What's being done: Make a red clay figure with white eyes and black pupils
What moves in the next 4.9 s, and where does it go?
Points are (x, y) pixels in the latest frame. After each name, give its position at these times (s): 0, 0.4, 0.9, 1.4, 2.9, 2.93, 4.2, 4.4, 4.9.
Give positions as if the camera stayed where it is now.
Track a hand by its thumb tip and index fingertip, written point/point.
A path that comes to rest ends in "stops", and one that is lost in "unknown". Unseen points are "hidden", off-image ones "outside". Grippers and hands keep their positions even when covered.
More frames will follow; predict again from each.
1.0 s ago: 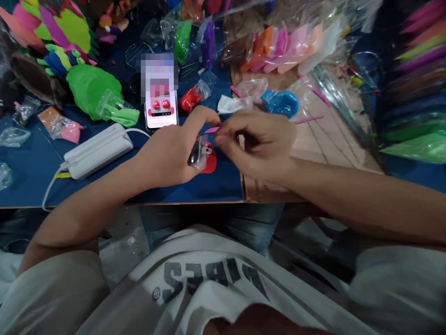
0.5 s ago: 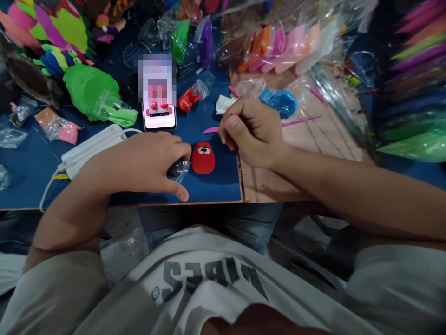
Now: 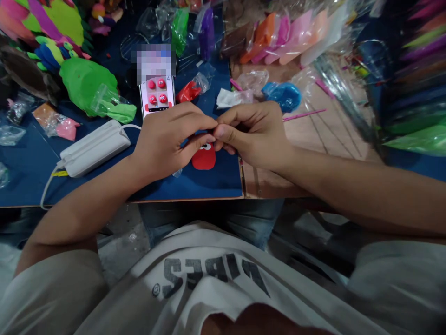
left hand: (211, 134)/(216, 131) (197, 124)/(196, 129) (204, 133)/(203, 138) (198, 134)/(207, 141) (202, 136)/(207, 146) (201, 137)/(207, 145) (196, 142)/(201, 149) (195, 140)/(201, 146) (197, 139)/(204, 147)
right hand: (208, 136)/(210, 141) (241, 88)/(226, 113) (236, 91)/(229, 120) (231, 99)/(236, 130) (229, 110)/(234, 130) stops

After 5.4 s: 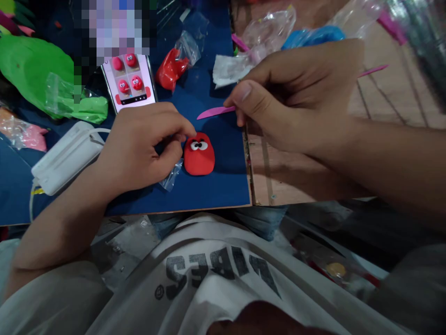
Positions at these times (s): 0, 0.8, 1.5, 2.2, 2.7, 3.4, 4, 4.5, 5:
small clear bag of red clay: (177, 64) (177, 64) (177, 64) (177, 64) (170, 59) (153, 136) (172, 148) (191, 178) (161, 121)
left hand: (174, 138)/(195, 142) (169, 198)/(191, 157) (168, 166)/(176, 155) (168, 120)/(182, 114) (172, 121)/(184, 114) (187, 122)/(168, 144) (182, 136)/(171, 147) (193, 169)/(191, 153) (176, 127)/(177, 117)
right hand: (231, 83)/(239, 120) (230, 74)/(218, 84) (223, 79)/(216, 82) (196, 76)/(200, 68) (178, 57)/(196, 58) (196, 140)/(166, 150) (178, 162)/(162, 164) (189, 170)/(176, 175) unknown

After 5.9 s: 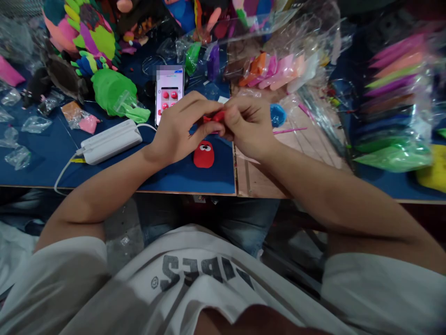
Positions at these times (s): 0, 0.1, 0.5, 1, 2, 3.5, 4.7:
small lump of red clay: (215, 117) (217, 112) (214, 115) (212, 120) (208, 114) (181, 99) hidden
tiny red clay nose piece: hidden hidden hidden hidden hidden (230, 102) (216, 124)
left hand: (224, 128)/(224, 113) (221, 122)/(221, 113) (218, 118)/(209, 119) (223, 123)/(211, 129) (218, 120)/(203, 124) (194, 63)/(186, 103) (152, 77)/(175, 90)
right hand: (227, 106)/(219, 128) (229, 105)/(216, 126) (220, 109)/(213, 122) (211, 126)/(201, 120) (201, 131)/(203, 125) (228, 101)/(224, 104) (214, 128)/(213, 126)

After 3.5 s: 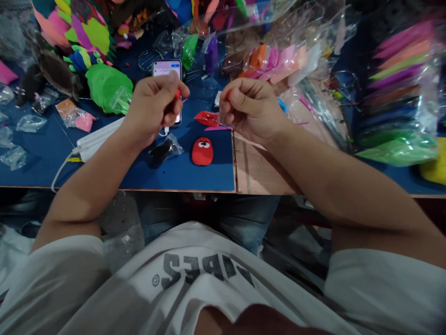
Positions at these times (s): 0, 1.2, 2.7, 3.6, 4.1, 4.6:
small lump of red clay: (178, 94) hidden hidden (164, 76) (165, 77) (170, 82)
tiny red clay nose piece: (229, 97) (214, 120) (212, 145) (204, 152) stops
left hand: (190, 55)/(183, 99) (146, 71)/(172, 84) unknown
right hand: (226, 95)/(222, 99) (212, 124)/(211, 122) (213, 145)/(207, 144) (204, 156)/(201, 155) (205, 155)/(200, 155) (212, 153)/(208, 153)

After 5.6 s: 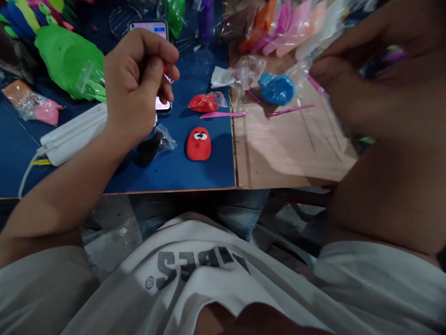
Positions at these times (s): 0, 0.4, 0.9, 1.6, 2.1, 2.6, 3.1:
small lump of red clay: (164, 70) hidden hidden (183, 125) stops
thin pink pointed sculpting tool: (291, 111) (276, 111) (409, 31) (247, 122) (240, 124) (248, 118) (238, 124)
left hand: (179, 58)/(175, 61) (188, 70)/(178, 73) (190, 101)/(182, 112) (195, 148)/(204, 133) (198, 144)/(205, 133) (210, 137)/(203, 131) (211, 137)/(201, 131)
right hand: (308, 70)/(295, 72) (268, 118)/(295, 114) (355, 82)/(345, 71) (218, 136)/(217, 138) (217, 134)/(213, 138) (196, 148)/(199, 135) (214, 139)/(211, 137)

